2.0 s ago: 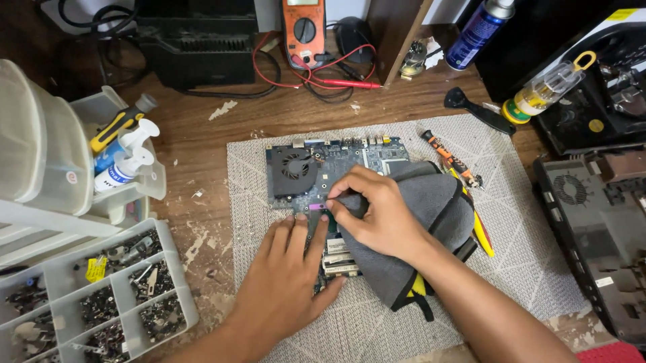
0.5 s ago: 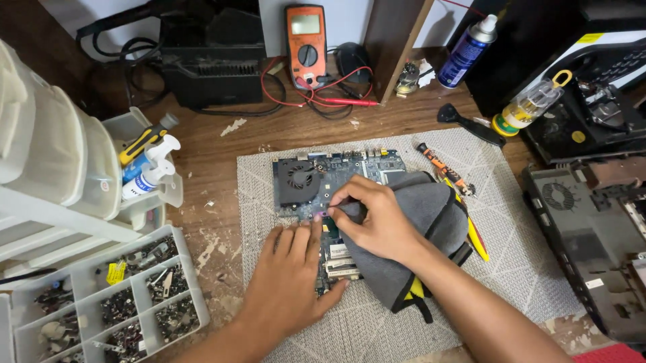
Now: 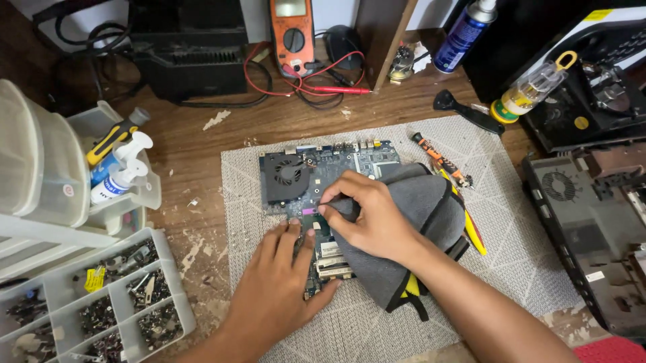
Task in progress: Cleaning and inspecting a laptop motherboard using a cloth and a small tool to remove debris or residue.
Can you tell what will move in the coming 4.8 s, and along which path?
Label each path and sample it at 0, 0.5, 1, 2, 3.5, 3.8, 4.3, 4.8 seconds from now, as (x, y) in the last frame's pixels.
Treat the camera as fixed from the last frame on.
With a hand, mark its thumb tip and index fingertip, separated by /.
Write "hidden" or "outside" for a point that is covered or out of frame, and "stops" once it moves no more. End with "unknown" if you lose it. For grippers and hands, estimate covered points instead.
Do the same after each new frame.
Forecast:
left hand: (340, 284)/(311, 231) (338, 283)/(320, 231) (346, 283)/(321, 217) (342, 284)/(316, 223) (344, 286)/(315, 219) (343, 284)/(308, 224) (343, 286)/(317, 227) (342, 282)/(321, 221)
right hand: (323, 208)/(321, 206) (345, 184)/(343, 187) (342, 186)/(342, 188) (335, 192)/(339, 195) (337, 193)/(338, 196) (335, 195)/(337, 197) (329, 201)/(331, 200) (328, 203)/(329, 200)

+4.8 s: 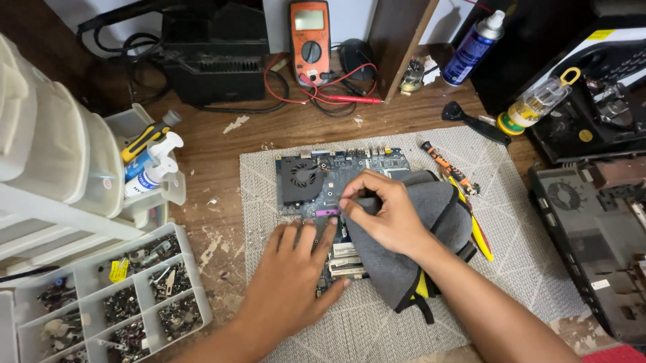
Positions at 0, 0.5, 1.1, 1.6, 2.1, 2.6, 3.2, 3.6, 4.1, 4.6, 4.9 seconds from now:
left hand: (352, 281)/(333, 222) (352, 280)/(329, 224) (351, 283)/(322, 232) (352, 281)/(329, 223) (350, 280)/(327, 234) (349, 281)/(332, 225) (351, 280)/(333, 222) (352, 281)/(321, 222) (354, 281)/(331, 222) stops
right hand: (341, 203)/(342, 201) (341, 203)/(342, 201) (342, 207)/(341, 203) (341, 205)/(342, 203) (342, 207)/(342, 203) (341, 206)/(340, 203) (341, 206)/(341, 202) (341, 206)/(342, 202) (341, 207)/(341, 203) (344, 205)/(344, 202) (395, 180)/(395, 180)

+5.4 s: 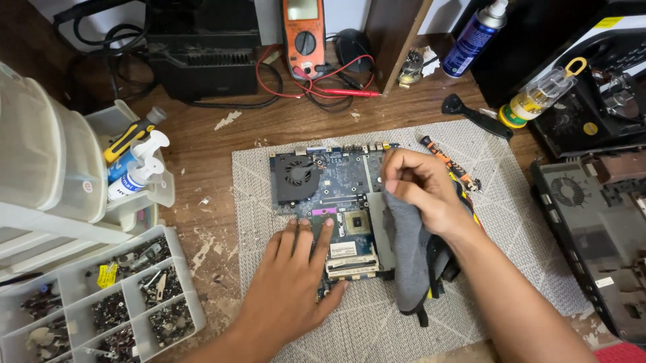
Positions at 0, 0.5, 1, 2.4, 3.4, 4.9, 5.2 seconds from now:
gray cloth with yellow underside and black trim: (420, 237) (421, 239) (411, 236) (402, 236) stops
left hand: (350, 283)/(330, 222) (349, 284)/(328, 222) (350, 283)/(331, 223) (345, 282)/(318, 240) (348, 284)/(317, 234) (345, 281)/(318, 241) (345, 283)/(318, 241)
right hand: (386, 185)/(394, 190) (379, 184)/(393, 192) (343, 221)/(338, 212) (331, 224)/(320, 228) (339, 202)/(333, 199) (330, 236)/(324, 235) (328, 237)/(324, 235)

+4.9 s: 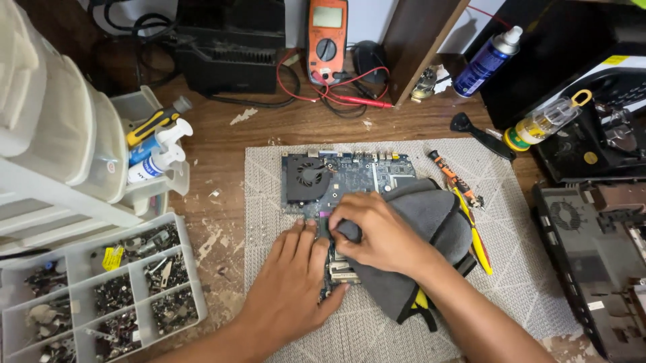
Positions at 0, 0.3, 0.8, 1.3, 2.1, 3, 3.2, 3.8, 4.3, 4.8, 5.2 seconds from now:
left hand: (351, 284)/(326, 242) (351, 285)/(326, 242) (350, 286)/(325, 241) (351, 285)/(327, 244) (350, 284)/(326, 242) (350, 285)/(326, 246) (351, 286)/(324, 246) (350, 285)/(323, 251) stops
right hand: (339, 238)/(333, 236) (338, 239)/(334, 236) (333, 227)/(329, 225) (342, 229)/(332, 229) (337, 226)/(328, 227) (351, 217)/(344, 218) (353, 211)/(349, 209) (338, 232)/(331, 231) (339, 242)/(336, 238) (331, 238)/(330, 235) (333, 236)/(329, 234)

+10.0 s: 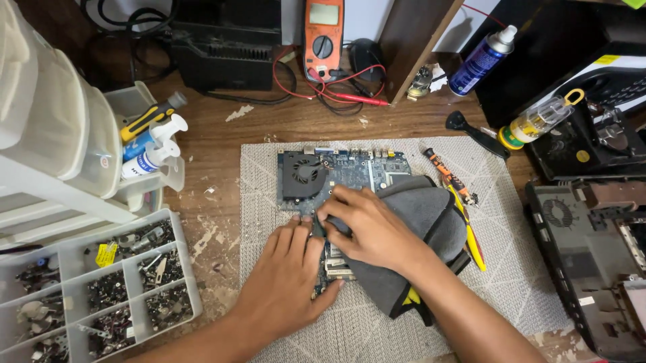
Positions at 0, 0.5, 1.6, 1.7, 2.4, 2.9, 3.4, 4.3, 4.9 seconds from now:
left hand: (344, 281)/(319, 251) (343, 282)/(319, 250) (342, 282)/(317, 252) (344, 283)/(317, 252) (343, 282)/(320, 249) (344, 280)/(321, 248) (344, 282)/(318, 245) (343, 280)/(320, 227) (344, 282)/(324, 221)
right hand: (328, 227)/(323, 224) (332, 231)/(327, 232) (337, 225)/(330, 228) (338, 231)/(331, 236) (330, 233)/(325, 234) (332, 223)/(324, 225) (342, 209)/(334, 206) (340, 223)/(338, 215) (411, 258)/(461, 266)

